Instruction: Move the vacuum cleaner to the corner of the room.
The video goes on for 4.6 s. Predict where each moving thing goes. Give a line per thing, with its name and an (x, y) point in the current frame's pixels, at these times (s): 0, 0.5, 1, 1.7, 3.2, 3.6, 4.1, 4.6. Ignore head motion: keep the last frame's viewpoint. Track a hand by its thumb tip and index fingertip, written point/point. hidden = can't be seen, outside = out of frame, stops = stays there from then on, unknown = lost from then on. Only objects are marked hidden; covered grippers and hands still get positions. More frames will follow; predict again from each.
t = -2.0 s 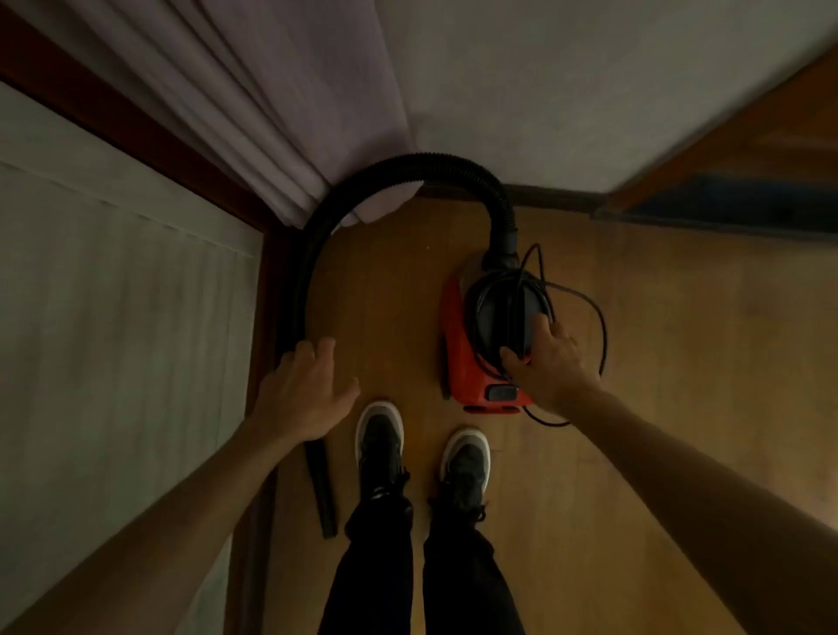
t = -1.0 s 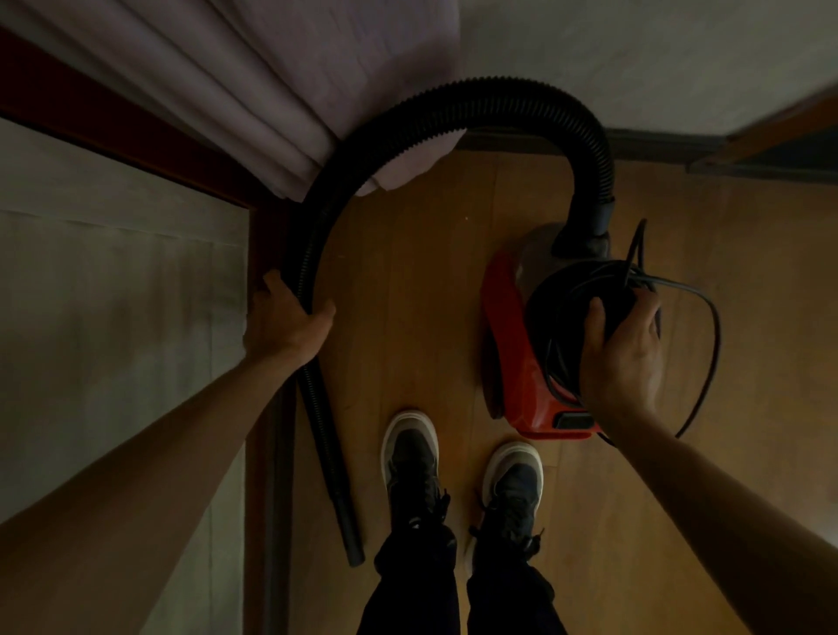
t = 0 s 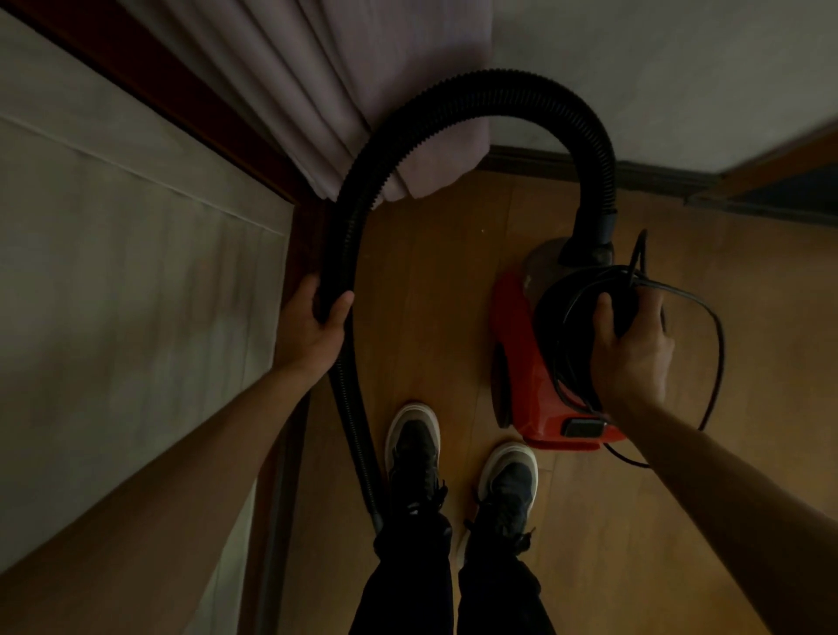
red canister vacuum cleaner: (568, 347) (620, 367) outside hidden hidden hidden hidden hidden
black ribbed vacuum hose: (373, 164) (387, 89) hidden hidden hidden hidden hidden hidden
left hand: (348, 289)/(338, 280) (364, 275)/(354, 260) (343, 136)/(330, 123) unknown
right hand: (609, 295)/(623, 290) (741, 273)/(748, 281) outside unknown

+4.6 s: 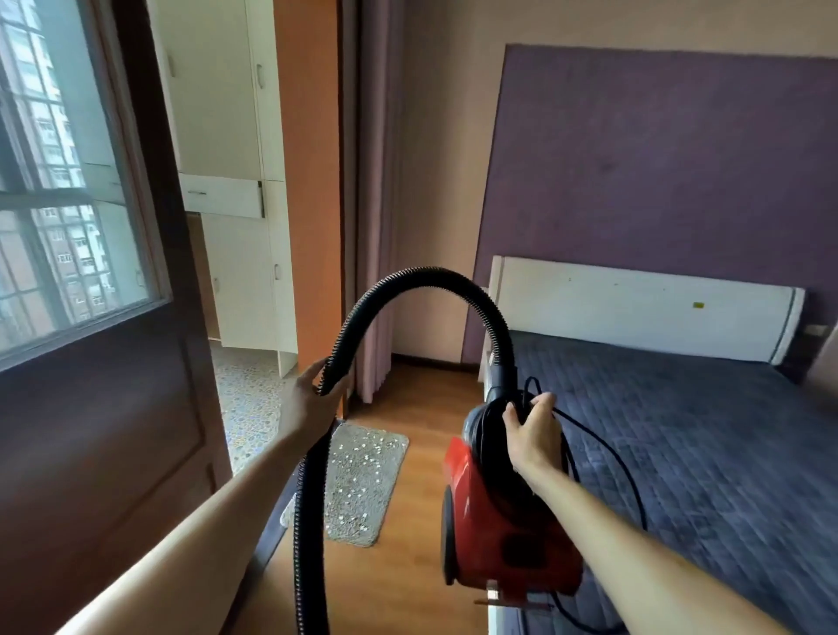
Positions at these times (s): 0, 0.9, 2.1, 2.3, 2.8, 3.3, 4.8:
red canister vacuum cleaner: (508, 504) (489, 391) (475, 314) (477, 307) (479, 299) (475, 291) (443, 284)
black ribbed vacuum hose: (348, 338) (386, 289) (410, 252) (414, 250) (423, 249) (422, 247) (395, 262)
left hand: (348, 381)/(336, 361) (385, 312)/(378, 298) (409, 265)/(404, 258) (413, 262)/(407, 255) (423, 259)/(418, 254) (424, 254)/(416, 250) (402, 272)/(398, 270)
right hand: (510, 405)/(532, 407) (493, 328)/(506, 333) (481, 277)/(488, 281) (482, 274)/(488, 277) (481, 271)/(487, 274) (475, 266)/(481, 268) (435, 270)/(438, 270)

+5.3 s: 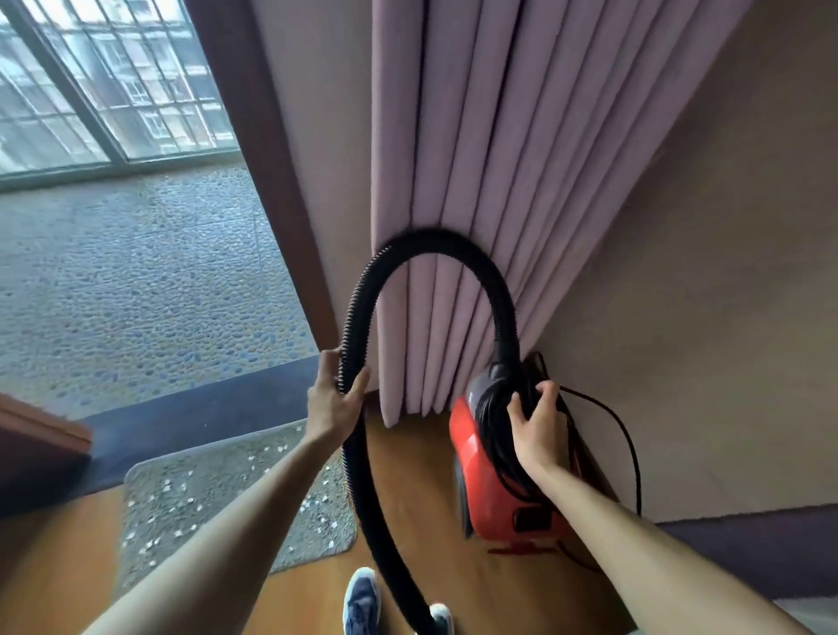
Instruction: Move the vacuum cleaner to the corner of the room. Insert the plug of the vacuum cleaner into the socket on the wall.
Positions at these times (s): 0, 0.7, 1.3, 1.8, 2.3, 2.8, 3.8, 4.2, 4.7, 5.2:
red canister vacuum cleaner: (508, 461) (446, 488) (434, 482) (432, 482) (428, 476) (428, 477) (432, 482) stops
black ribbed vacuum hose: (359, 314) (323, 369) (364, 413) (366, 411) (369, 417) (367, 421) (345, 406) stops
left hand: (367, 369)/(351, 361) (339, 438)/(323, 431) (342, 452)/(328, 447) (343, 444)/(332, 437) (354, 455)/(340, 450) (356, 458)/(340, 450) (359, 446)/(334, 429) (367, 380)/(342, 356) (389, 278)/(368, 236) (421, 255)/(406, 202)
right hand: (516, 394)/(535, 394) (442, 435)/(456, 433) (428, 444)/(439, 441) (427, 446)/(437, 445) (422, 445)/(432, 443) (424, 447)/(434, 446) (417, 450)/(431, 428) (416, 385)/(429, 356) (438, 286)/(447, 244) (480, 243)/(495, 193)

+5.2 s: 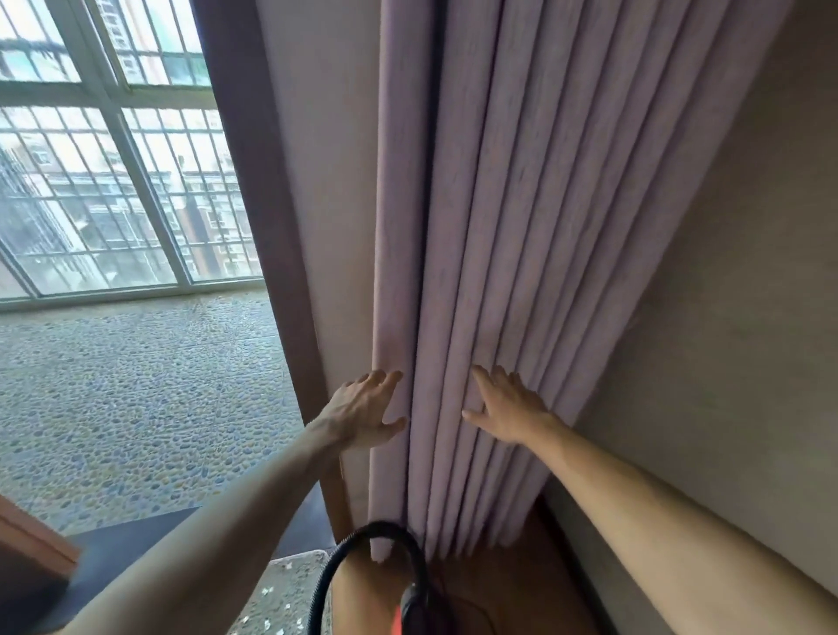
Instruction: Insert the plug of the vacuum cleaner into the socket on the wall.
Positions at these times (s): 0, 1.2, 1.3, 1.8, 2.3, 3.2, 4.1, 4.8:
black power plug with cord: hidden hidden hidden hidden outside outside (463, 628) (531, 616)
left hand: (408, 417)/(400, 369) (464, 506)/(476, 463) (468, 521)/(480, 478) (442, 588)/(452, 552) (413, 620)/(426, 583) (417, 619)/(436, 591) (411, 601)/(424, 591) (472, 609)/(476, 606)
right hand: (462, 408)/(477, 363) (530, 577)/(574, 550) (531, 596)/(575, 570) outside outside outside (459, 624)/(455, 628) (523, 601)/(526, 611)

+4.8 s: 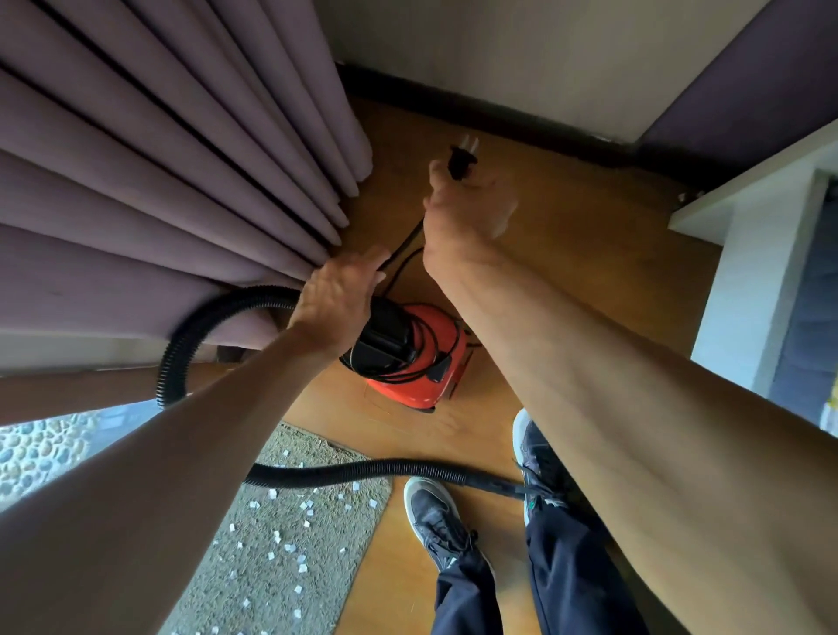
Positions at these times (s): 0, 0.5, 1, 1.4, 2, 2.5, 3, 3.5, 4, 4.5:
black power plug with cord: (461, 160) outside hidden hidden hidden hidden hidden outside outside outside
left hand: (380, 265)/(384, 255) (480, 144)/(477, 124) outside unknown
right hand: (431, 164)/(447, 169) outside unknown

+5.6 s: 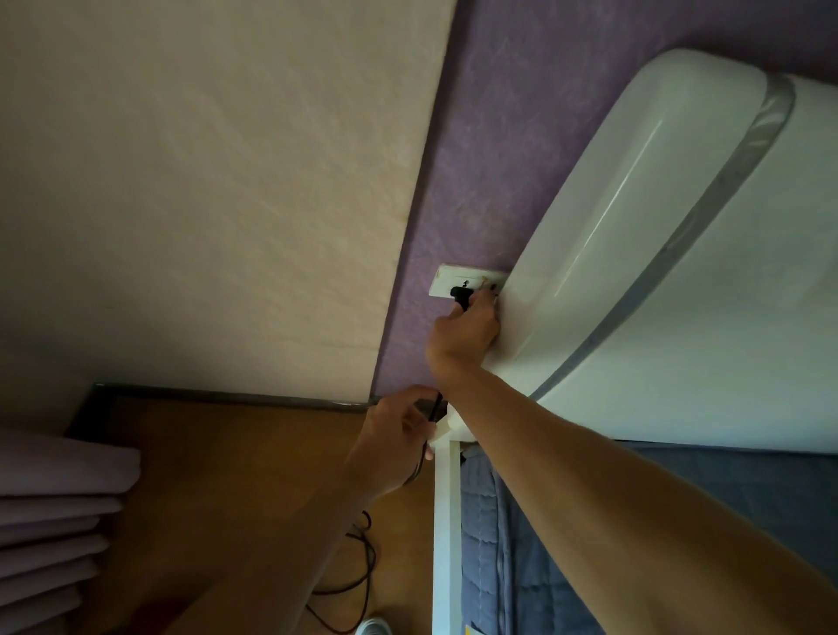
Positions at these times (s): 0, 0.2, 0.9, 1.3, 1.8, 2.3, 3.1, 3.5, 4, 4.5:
left hand: (428, 419)/(441, 403) (427, 419)/(439, 401) (399, 386)/(378, 323) (295, 403)/(283, 268) unknown
right hand: (458, 314)/(471, 296) (457, 315)/(475, 292) (417, 316)/(449, 265) (398, 338)/(430, 224) unknown

